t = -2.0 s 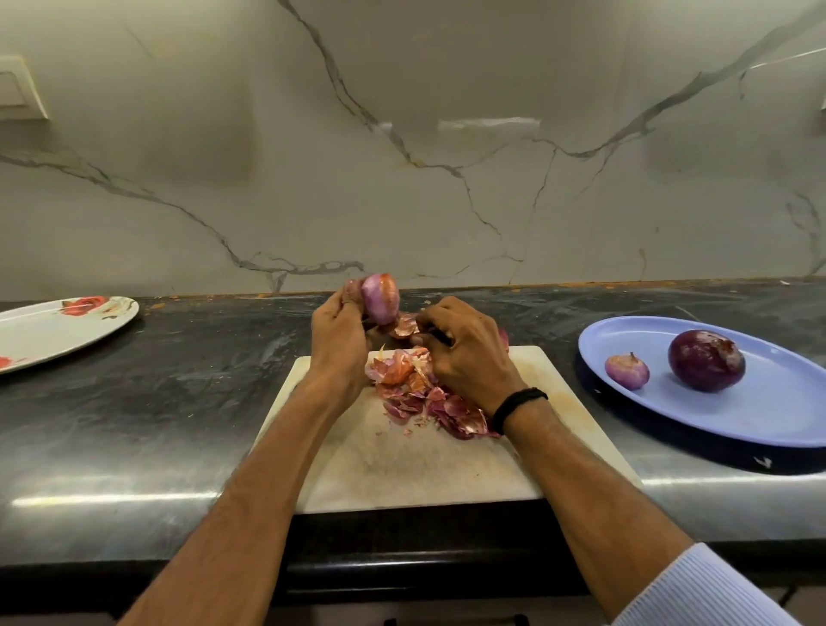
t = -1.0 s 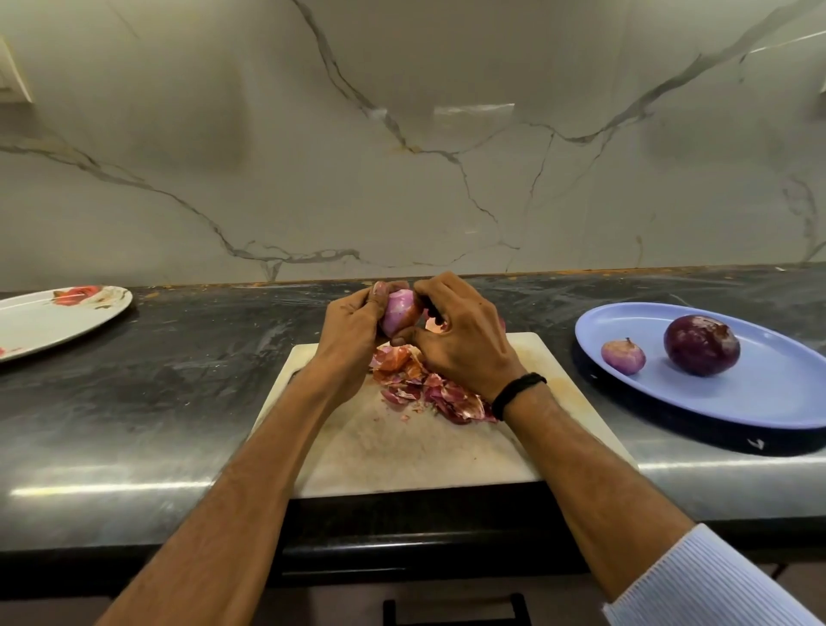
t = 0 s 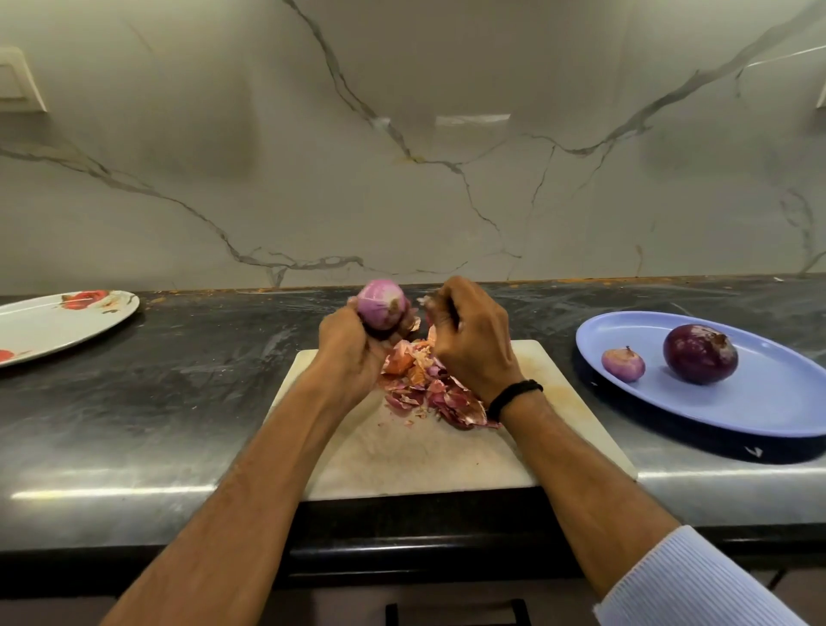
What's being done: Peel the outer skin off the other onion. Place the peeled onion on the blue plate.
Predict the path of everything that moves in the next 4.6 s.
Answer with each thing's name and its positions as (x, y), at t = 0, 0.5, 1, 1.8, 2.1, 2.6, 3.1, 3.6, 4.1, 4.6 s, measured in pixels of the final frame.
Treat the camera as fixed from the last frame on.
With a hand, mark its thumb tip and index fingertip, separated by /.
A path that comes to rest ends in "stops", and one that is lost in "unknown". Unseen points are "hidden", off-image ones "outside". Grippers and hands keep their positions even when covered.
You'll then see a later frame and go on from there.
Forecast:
medium pinkish-purple onion: (381, 305) (378, 295) (416, 304) (448, 295) (460, 294) (501, 301) (675, 375) (686, 386) stops
left hand: (365, 310)/(386, 302) (362, 299)/(382, 297) (368, 282)/(397, 288) (394, 301)/(411, 284) (396, 304)/(402, 281) (399, 326)/(391, 298) (429, 328)/(428, 295) (355, 347)/(328, 334) (310, 375)/(289, 364) (304, 381)/(292, 366)
right hand: (442, 302)/(447, 312) (444, 324)/(443, 323) (419, 320)/(431, 280) (471, 278)/(443, 292) (487, 278)/(448, 296) (518, 280)/(499, 300) (661, 361)/(708, 364) (616, 360)/(618, 371) (447, 315)/(463, 312) (414, 327)/(415, 327)

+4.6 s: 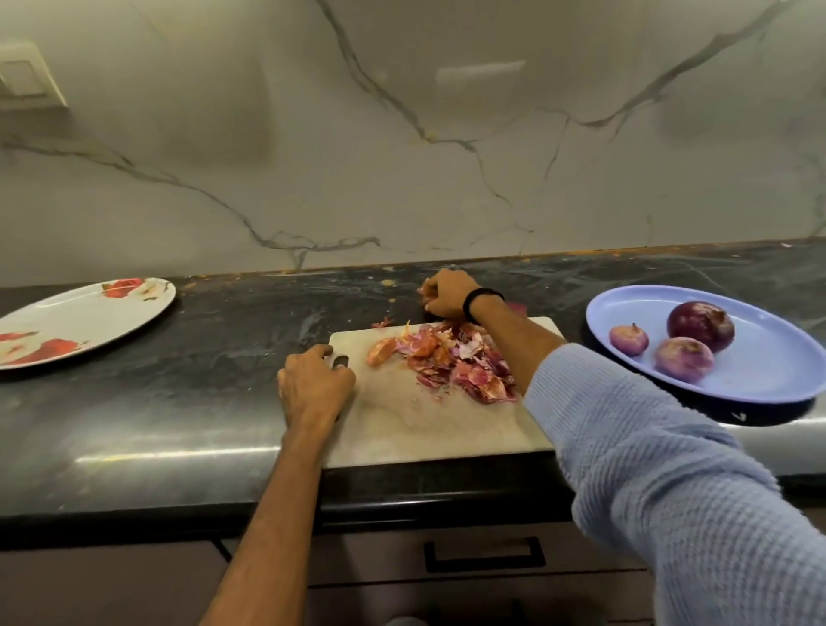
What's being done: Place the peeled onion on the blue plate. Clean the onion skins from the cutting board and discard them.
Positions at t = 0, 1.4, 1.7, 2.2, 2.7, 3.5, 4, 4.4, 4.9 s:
white plastic cutting board: (445, 387) (445, 387) (445, 387) (445, 387) (445, 387) (445, 387) (445, 387) (450, 398) (447, 348)
pile of onion skins: (454, 359) (454, 359) (454, 359) (454, 359) (454, 359) (454, 359) (454, 359) (461, 364) (465, 318)
clump of dark red onion skins: (514, 312) (539, 342) (542, 346) (551, 351) (551, 351) (551, 351) (551, 351) (549, 355) (559, 320)
left hand: (341, 362)/(327, 348) (427, 299)/(429, 304) (438, 318)/(441, 316) (427, 321)/(438, 316) (420, 315)/(426, 318) (378, 320)/(397, 313) (365, 321)/(387, 326) (327, 366)/(312, 395) (324, 337)/(324, 334)
right hand: (435, 308)/(436, 308) (524, 315)/(535, 323) (516, 314)/(515, 320) (511, 298)/(510, 309) (548, 293)/(532, 284) (457, 303)/(469, 339) (549, 296)/(561, 326) (561, 329)/(574, 344) (560, 299)/(568, 315)

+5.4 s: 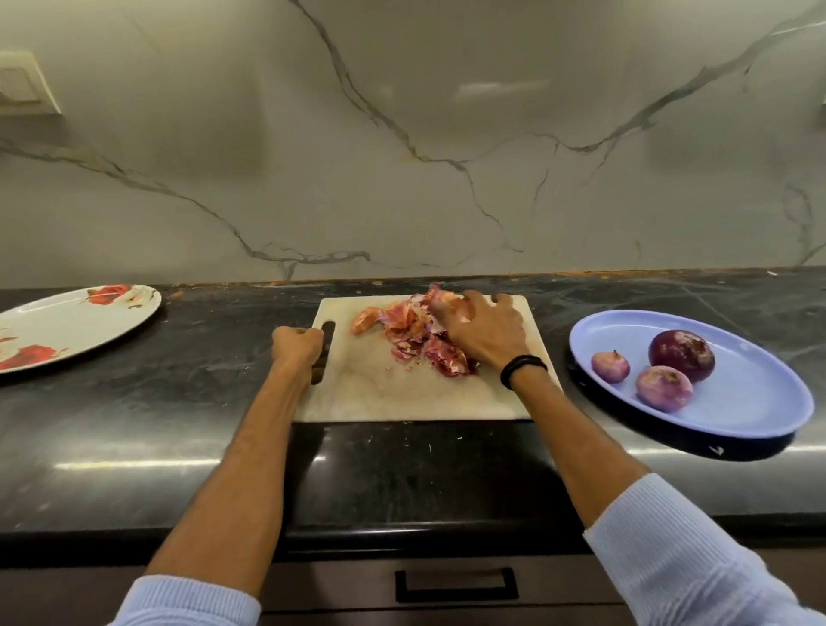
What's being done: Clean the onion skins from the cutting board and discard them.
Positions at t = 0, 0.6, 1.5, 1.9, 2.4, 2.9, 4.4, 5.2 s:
white plastic cutting board: (426, 352) (426, 361) (433, 333) (433, 333) (433, 333) (433, 333) (435, 364) (410, 318)
pile of onion skins: (421, 330) (399, 343) (399, 343) (399, 343) hidden hidden (414, 346) (402, 304)
clump of dark red onion skins: (497, 348) (458, 349) (403, 393) outside outside outside hidden hidden
left hand: (322, 334)/(321, 344) (312, 352)/(302, 353) (110, 477)/(126, 464) outside outside outside (317, 357)/(303, 383) (276, 303)/(280, 311)
right hand: (432, 301)/(465, 294) (447, 327)/(454, 327) (389, 365)/(381, 325) outside outside outside (497, 362)/(520, 351) (525, 314)/(510, 313)

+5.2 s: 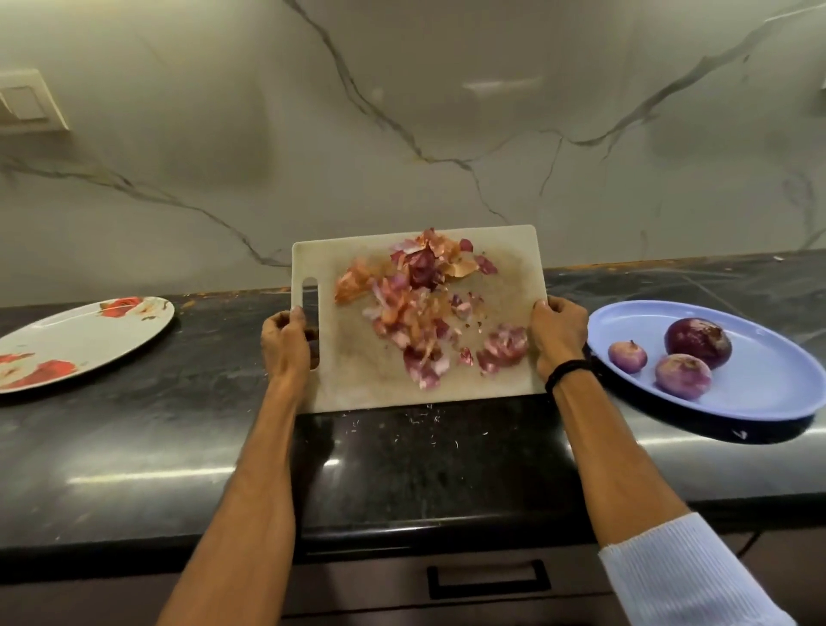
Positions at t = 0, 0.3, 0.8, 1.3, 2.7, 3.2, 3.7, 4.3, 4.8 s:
white plastic cutting board: (421, 318) (417, 310) (414, 303) (409, 298) (416, 290) (421, 319) stops
pile of onion skins: (422, 303) (428, 388) (429, 406) (429, 406) (429, 406) (429, 406) (429, 406) (409, 396) (396, 388)
left hand: (294, 308)/(297, 316) (290, 302)/(311, 315) (282, 296)/(303, 320) (282, 295)/(300, 318) (303, 284)/(320, 294) (324, 326)/(331, 335) (329, 342)/(353, 364) (338, 369)/(379, 360) (364, 369)/(397, 355)
right hand: (542, 308)/(526, 308) (541, 299)/(528, 293) (540, 297)/(533, 290) (421, 347)/(422, 303) (521, 310)/(520, 304) (511, 314)/(525, 317) (503, 327)/(496, 366) (452, 339)/(422, 362) (411, 354)/(389, 372)

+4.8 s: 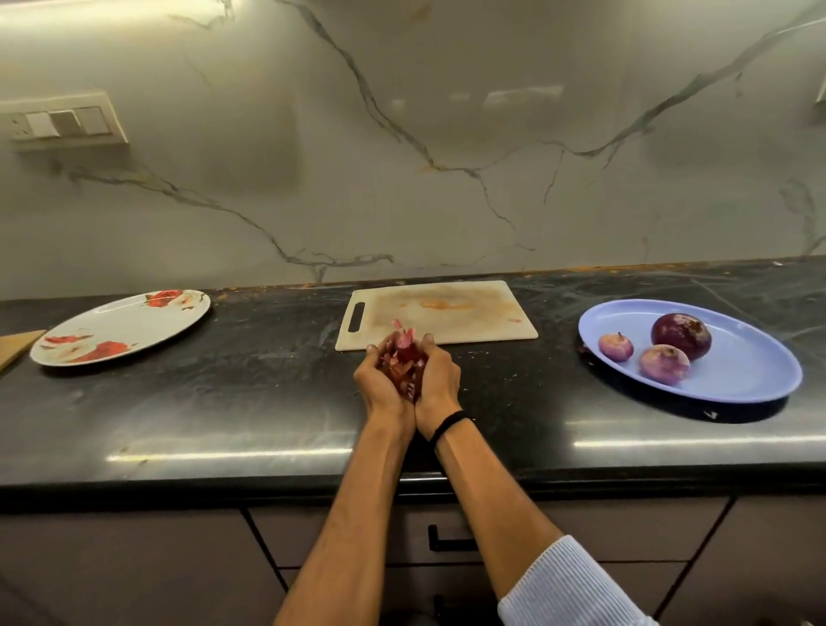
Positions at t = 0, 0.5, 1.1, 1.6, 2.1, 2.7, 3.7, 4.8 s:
pile of onion skins: (404, 365) (333, 395) outside outside hidden hidden hidden hidden
left hand: (377, 349)/(406, 339) (290, 380)/(331, 357) outside outside outside (306, 354)/(343, 352) (311, 357)/(352, 365) (281, 382)/(325, 365)
right hand: (418, 338)/(398, 353) (368, 357)/(338, 366) outside unknown

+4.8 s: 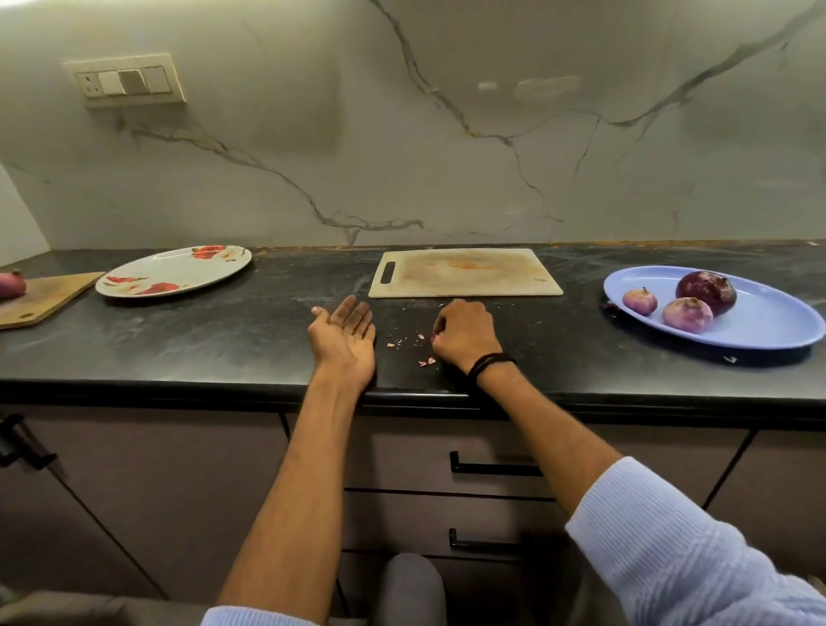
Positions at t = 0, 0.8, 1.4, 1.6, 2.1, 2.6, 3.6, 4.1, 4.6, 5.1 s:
small onion skin scraps: hidden (355, 332) (352, 335) (349, 336) (350, 336) (351, 336) (344, 337) (347, 336) (311, 392) (348, 490)
left hand: (324, 310)/(363, 299) (328, 311)/(369, 296) (321, 316)/(357, 297) (318, 317)/(352, 296) (318, 319)/(352, 298) (319, 320)/(352, 300) (312, 325)/(340, 297) (316, 324)/(347, 296) (287, 377)/(303, 345) (339, 464)/(356, 438)
right hand: (437, 339)/(436, 337) (458, 326)/(452, 324) (407, 348)/(409, 326) (411, 327)/(398, 321) (441, 351)/(412, 348) (434, 358)/(426, 349) (414, 352)/(382, 341) (446, 345)/(432, 335) (423, 355)/(411, 338) (401, 362)/(392, 357)

